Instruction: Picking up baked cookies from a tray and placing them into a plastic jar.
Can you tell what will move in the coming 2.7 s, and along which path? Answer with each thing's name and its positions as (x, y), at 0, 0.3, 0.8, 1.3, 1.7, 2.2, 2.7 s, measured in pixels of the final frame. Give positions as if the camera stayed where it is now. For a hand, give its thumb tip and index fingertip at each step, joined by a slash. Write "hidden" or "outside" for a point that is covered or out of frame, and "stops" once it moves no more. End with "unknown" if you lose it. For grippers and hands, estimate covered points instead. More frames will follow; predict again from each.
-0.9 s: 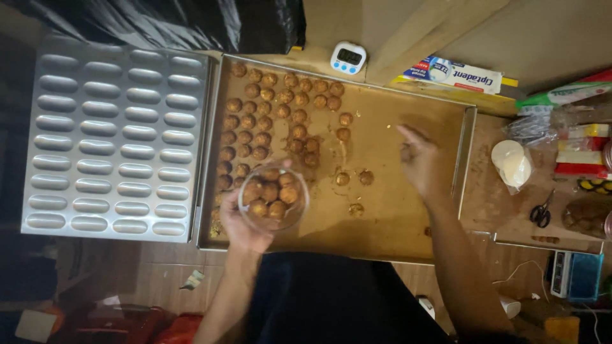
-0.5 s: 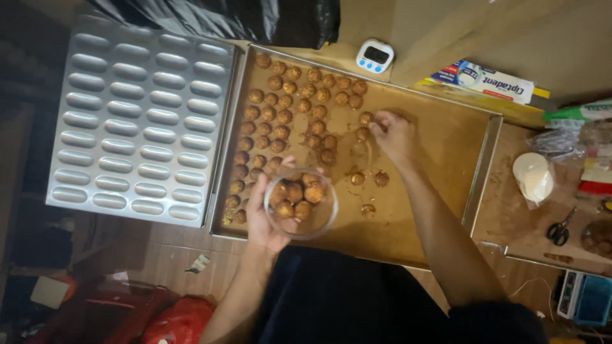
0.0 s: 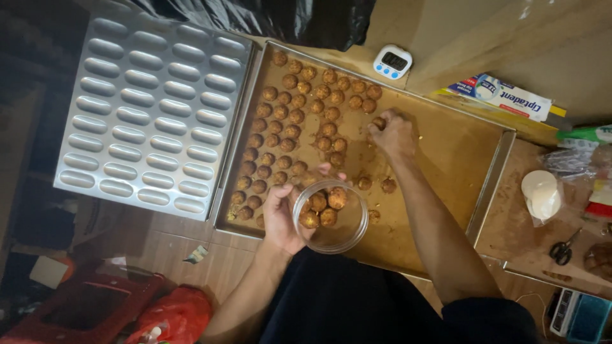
clear plastic jar: (329, 214) (331, 217) (330, 222) (345, 218) (349, 215) (352, 212) (350, 220)
round golden-brown cookie: (338, 198) (341, 202) (341, 206) (353, 205) (359, 209) (367, 215) (376, 223)
left hand: (287, 184)/(329, 167) (291, 186)/(334, 169) (290, 187)/(336, 170) (305, 183)/(346, 169) (318, 185)/(355, 172) (324, 184)/(357, 173) (318, 182)/(357, 179)
right hand: (370, 127)/(380, 121) (372, 125)/(381, 120) (375, 125)/(387, 117) (404, 171)/(405, 154) (347, 236)/(349, 208) (333, 224)/(340, 194) (375, 254)/(387, 210)

